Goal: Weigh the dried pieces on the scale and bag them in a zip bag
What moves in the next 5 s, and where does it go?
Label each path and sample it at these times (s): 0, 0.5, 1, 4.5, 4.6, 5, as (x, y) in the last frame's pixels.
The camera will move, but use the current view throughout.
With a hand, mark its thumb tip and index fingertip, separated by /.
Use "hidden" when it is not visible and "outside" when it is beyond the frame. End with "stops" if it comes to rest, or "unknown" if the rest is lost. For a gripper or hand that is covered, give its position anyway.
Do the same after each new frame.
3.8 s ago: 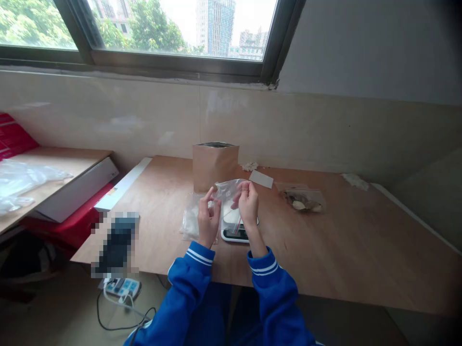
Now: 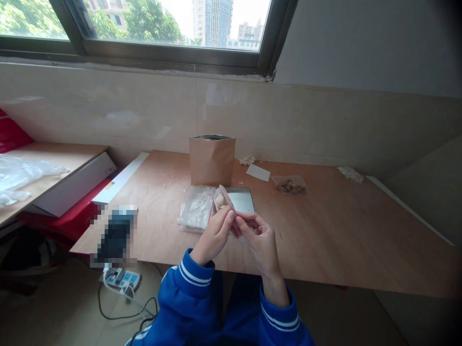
clear zip bag: (225, 207) (227, 208) (228, 209) hidden hidden (205, 201)
right hand: (237, 219)/(235, 215) (239, 216)/(234, 218) (239, 218)/(235, 215) (205, 196)/(209, 188) (204, 198)/(208, 193) (205, 196)/(205, 194)

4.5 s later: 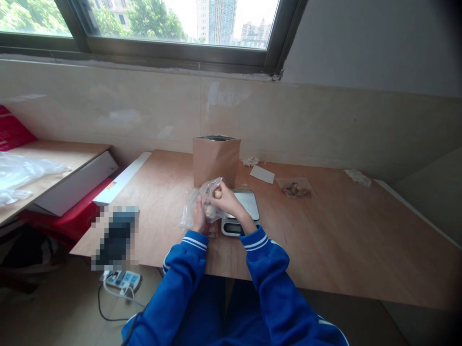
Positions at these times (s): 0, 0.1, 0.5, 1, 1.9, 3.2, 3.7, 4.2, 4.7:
handful of dried pieces: (217, 194) (216, 196) (215, 197) (225, 158) (214, 132) hidden hidden hidden hidden
pale dried slices: hidden hidden hidden (207, 210) (207, 210) (207, 210) (205, 209) (209, 207) (213, 194)
right hand: (208, 198)/(212, 190) (207, 201)/(211, 195) (208, 198)/(207, 196) (216, 159)/(216, 156) (209, 137)/(209, 133) (203, 139)/(212, 151) (214, 194)/(210, 198) (210, 225)/(207, 216) (210, 210)/(207, 203)

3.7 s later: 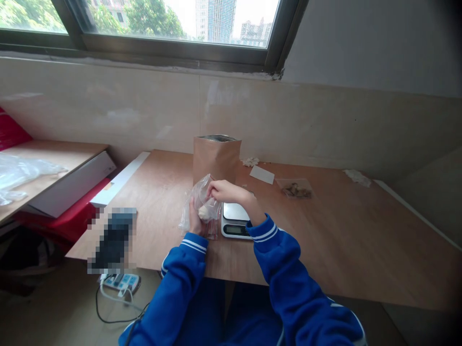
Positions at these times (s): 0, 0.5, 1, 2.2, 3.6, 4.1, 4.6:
clear zip bag: (205, 199) (210, 207) (205, 209) (206, 202) (210, 198) (201, 207) (201, 207)
pale dried slices: (205, 210) (209, 208) (213, 196) (218, 140) hidden hidden hidden
left hand: (195, 196)/(209, 190) (200, 195)/(207, 191) (202, 196)/(206, 193) (199, 195)/(207, 195) (197, 197)/(194, 194) (192, 202)/(184, 195) (214, 215)/(216, 202)
right hand: (214, 195)/(210, 199) (211, 226)/(207, 217) (210, 212)/(207, 205) (212, 140)/(215, 136) (208, 210)/(218, 199) (251, 198)/(252, 194) (286, 196)/(289, 191)

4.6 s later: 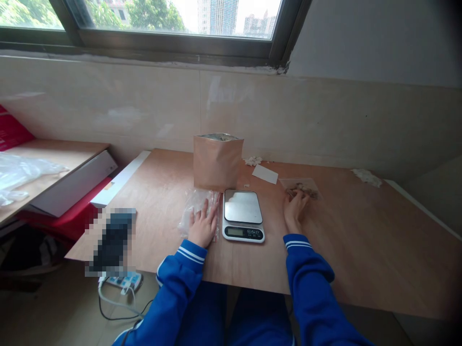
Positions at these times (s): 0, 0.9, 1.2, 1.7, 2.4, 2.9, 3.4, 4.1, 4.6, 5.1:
clear zip bag: (300, 188) (298, 189) (298, 190) (295, 194) (231, 222) (225, 223) (212, 206) (215, 207) (235, 207) (217, 208)
right hand: (290, 196)/(293, 191) (291, 197)/(290, 195) (292, 195)/(291, 194) (303, 193)/(303, 192) (248, 189)/(250, 192) (237, 200)/(243, 197) (223, 213)/(218, 215) (233, 210)/(230, 214) (256, 189)/(255, 197) (232, 202)/(225, 197)

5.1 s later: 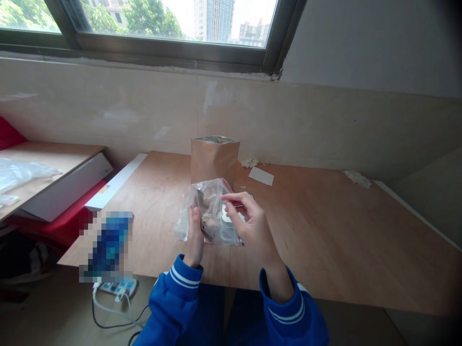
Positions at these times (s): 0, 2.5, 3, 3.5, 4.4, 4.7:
clear zip bag: (214, 210) (202, 214) stops
dark dried pieces: hidden (210, 183) (209, 127) (210, 139) stops
left hand: (196, 208)/(204, 198) (105, 224)/(104, 227) unknown
right hand: (229, 203)/(222, 199) (214, 187)/(208, 187) (210, 127)/(206, 125) (210, 142)/(204, 138) (208, 143)/(203, 143) (208, 143)/(203, 143)

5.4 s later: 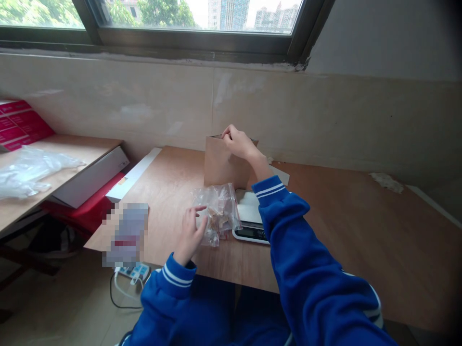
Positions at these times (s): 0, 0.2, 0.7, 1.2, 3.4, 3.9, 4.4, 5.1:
clear zip bag: (219, 209) (219, 207) (217, 207) (219, 187) (217, 196) (218, 197) stops
tan dried pieces: (214, 218) (215, 215) (218, 207) (221, 200) (236, 137) hidden hidden hidden
left hand: (205, 215)/(205, 208) (212, 211)/(206, 202) (220, 209)/(213, 206) (211, 190)/(210, 189) (204, 195)/(209, 195) (204, 196)/(210, 195) unknown
right hand: (226, 137)/(223, 139) (227, 137)/(223, 141) (223, 135)/(225, 146) (236, 175)/(229, 176) (237, 135)/(231, 141) (236, 139)/(231, 144) (214, 198)/(213, 203) (218, 198)/(214, 200)

